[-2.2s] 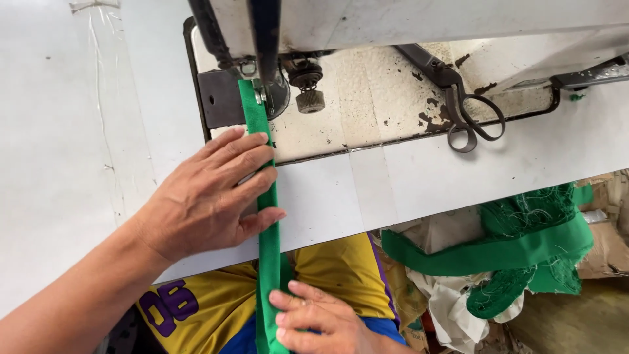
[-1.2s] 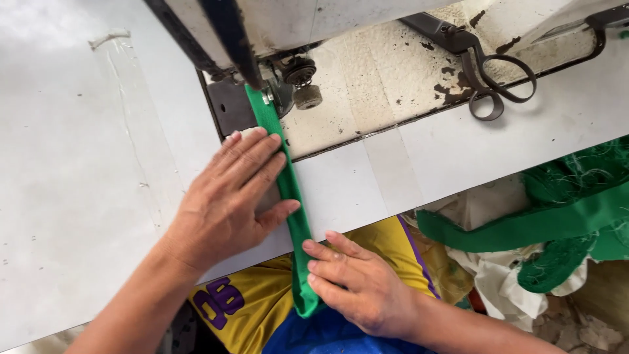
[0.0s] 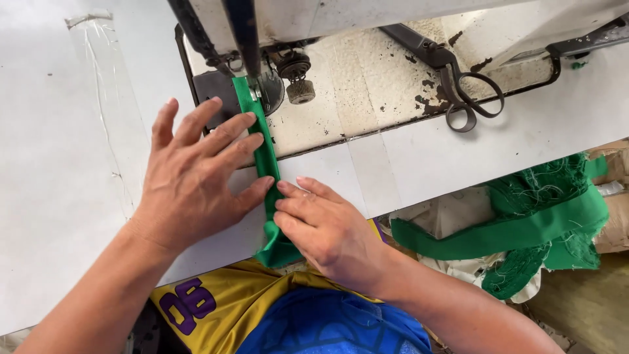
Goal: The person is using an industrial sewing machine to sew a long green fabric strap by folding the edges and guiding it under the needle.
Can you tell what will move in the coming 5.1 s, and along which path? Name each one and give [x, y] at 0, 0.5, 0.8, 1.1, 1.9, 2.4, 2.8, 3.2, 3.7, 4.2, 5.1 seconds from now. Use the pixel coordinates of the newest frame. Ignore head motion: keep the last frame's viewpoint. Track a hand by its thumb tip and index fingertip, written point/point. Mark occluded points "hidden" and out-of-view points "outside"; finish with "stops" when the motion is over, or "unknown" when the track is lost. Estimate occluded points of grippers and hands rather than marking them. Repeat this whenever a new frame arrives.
long green fabric strap: [267, 172] [268, 172] [266, 177] [268, 183] [274, 117] [284, 205] [289, 222] [287, 226] [278, 225] [277, 235] [277, 232]
left hand: [271, 176]/[258, 143] [266, 162]/[258, 146] [259, 145]/[254, 132] [252, 119]/[244, 105] outside/[216, 321] [306, 342]/[308, 322] outside/[313, 323] outside outside outside outside
right hand: [287, 224]/[277, 217] [275, 197]/[270, 190] [266, 163]/[262, 164] [262, 143]/[255, 139] [291, 250]/[312, 198] [348, 324]/[329, 326] outside/[324, 342] [311, 353]/outside outside outside outside

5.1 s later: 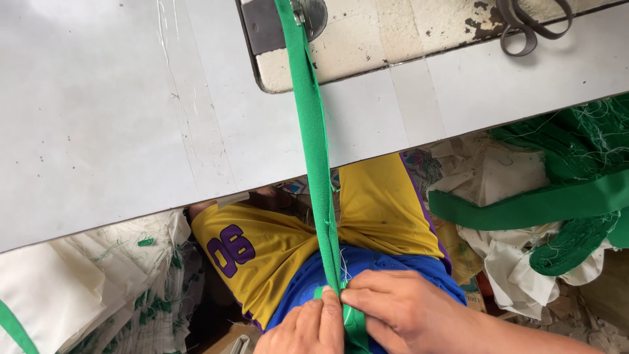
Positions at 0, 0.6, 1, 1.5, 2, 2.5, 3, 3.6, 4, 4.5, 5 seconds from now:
long green fabric strap: [317, 167] [322, 147] [332, 195] [312, 122] [311, 111] [327, 191] [312, 123] [313, 128] [319, 163] stops
left hand: [325, 289]/[326, 288] [327, 189]/[316, 190] [345, 179]/[331, 183] [336, 166]/[314, 187] [333, 176]/[319, 180] [331, 167]/[316, 184] [346, 192]/[327, 207] [340, 193]/[330, 205] [311, 77]/[295, 95] [314, 82]/[298, 98] [301, 71]/[296, 96]
right hand: [357, 313]/[341, 299] [369, 278]/[354, 277] [377, 286]/[360, 279] [353, 285]/[338, 271] [360, 272]/[352, 271] [365, 285]/[353, 263] [366, 281]/[359, 261] [368, 269]/[361, 268] [362, 286]/[357, 277] [359, 281]/[358, 280] [363, 282]/[364, 285]

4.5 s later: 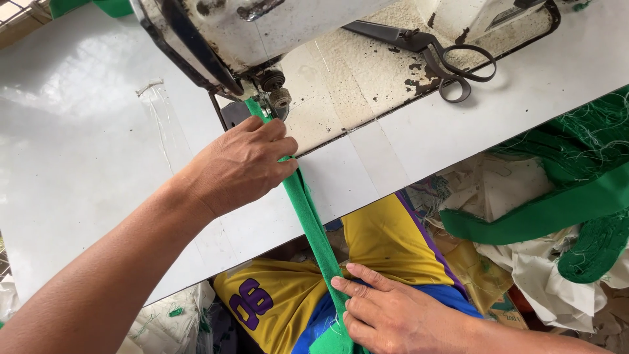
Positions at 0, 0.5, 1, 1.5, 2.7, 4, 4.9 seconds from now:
long green fabric strap: [308, 216] [309, 218] [307, 218] [305, 218] [305, 218] [311, 212] [301, 198]
left hand: [283, 158]/[272, 174] [270, 153]/[268, 176] [261, 154]/[272, 172] [271, 153]/[271, 174] [285, 173]/[280, 151] [297, 181]/[281, 161] [289, 171]/[282, 151]
right hand: [351, 327]/[354, 324] [355, 328]/[358, 330] [346, 326]/[353, 326] [345, 337]/[344, 324] [347, 318]/[341, 319] [341, 292]/[337, 287] [316, 236]/[313, 241]

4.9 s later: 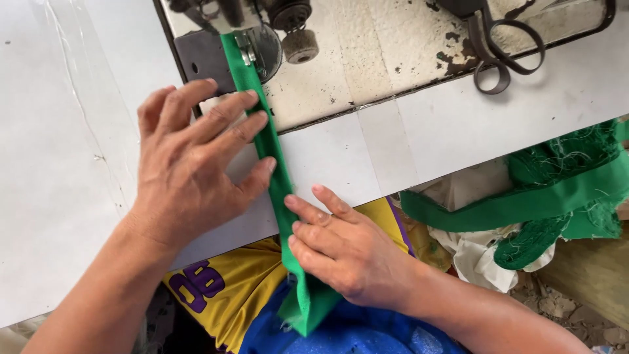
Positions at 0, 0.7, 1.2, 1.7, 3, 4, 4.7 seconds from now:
long green fabric strap: [278, 182] [274, 166] [268, 152] [267, 148] [273, 141] [281, 153] [270, 134]
left hand: [272, 150]/[265, 121] [280, 162]/[265, 135] [258, 137]/[242, 118] [269, 144]/[257, 128] [258, 306]/[234, 272] [312, 266]/[324, 264] [296, 277]/[282, 273]
right hand: [302, 244]/[295, 246] [299, 225]/[284, 211] [286, 189]/[277, 178] [280, 180]/[275, 170] [291, 262]/[276, 230] [341, 245]/[329, 256] [275, 215]/[271, 204]

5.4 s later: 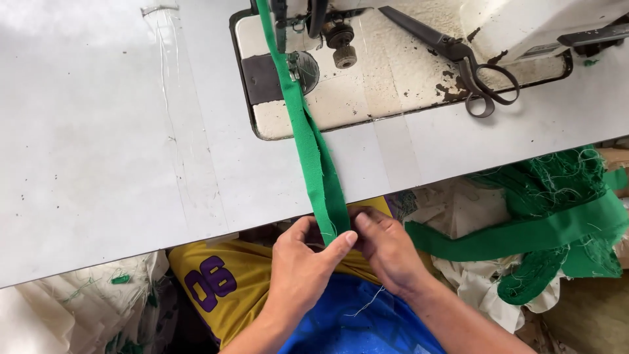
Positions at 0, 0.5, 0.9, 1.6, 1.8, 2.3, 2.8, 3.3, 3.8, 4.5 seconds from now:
left hand: [350, 233]/[342, 225] [337, 245]/[331, 263] [320, 250]/[312, 235] [312, 244]/[313, 257] [310, 249]/[310, 256] [313, 256]/[312, 264] [317, 257]/[313, 258] [315, 257]/[312, 259] [315, 257]/[316, 257] [320, 253]/[316, 263]
right hand: [358, 217]/[343, 211] [351, 232]/[332, 248] [330, 240]/[332, 241] [325, 247]/[331, 244] [327, 247]/[331, 249] [327, 252]/[329, 250] [327, 253]/[329, 255] [327, 255]/[333, 257] [324, 254]/[345, 266] [336, 243]/[320, 230]

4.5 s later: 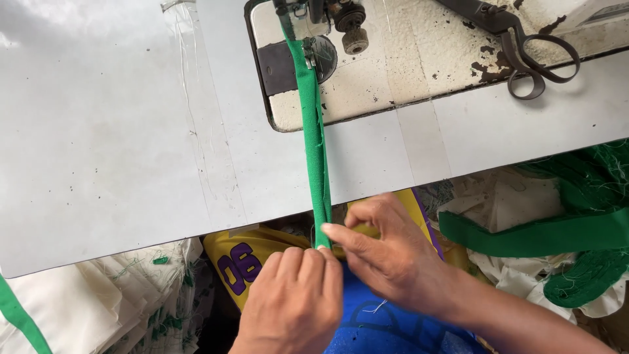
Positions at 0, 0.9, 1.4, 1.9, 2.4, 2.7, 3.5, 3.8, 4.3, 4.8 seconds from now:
long green fabric strap: [314, 148] [330, 177] [327, 172] [329, 176] [327, 156] [326, 155] [325, 161] [327, 157] [327, 160] [322, 163]
left hand: [326, 251]/[324, 261] [323, 154]/[300, 173] [334, 158]/[305, 169] [324, 154]/[308, 171] [330, 157]/[327, 141] [313, 114]/[311, 106] [293, 132]/[318, 108] [307, 104]/[315, 97] [305, 117]/[314, 104] [324, 129]/[315, 105]
right hand: [345, 240]/[325, 228] [345, 239]/[337, 243] [346, 236]/[340, 238] [341, 236]/[342, 237] [350, 239]/[340, 237] [356, 242]/[340, 239] [353, 249]/[342, 240] [355, 252]/[344, 243] [353, 245]/[345, 244] [340, 250]/[331, 241]

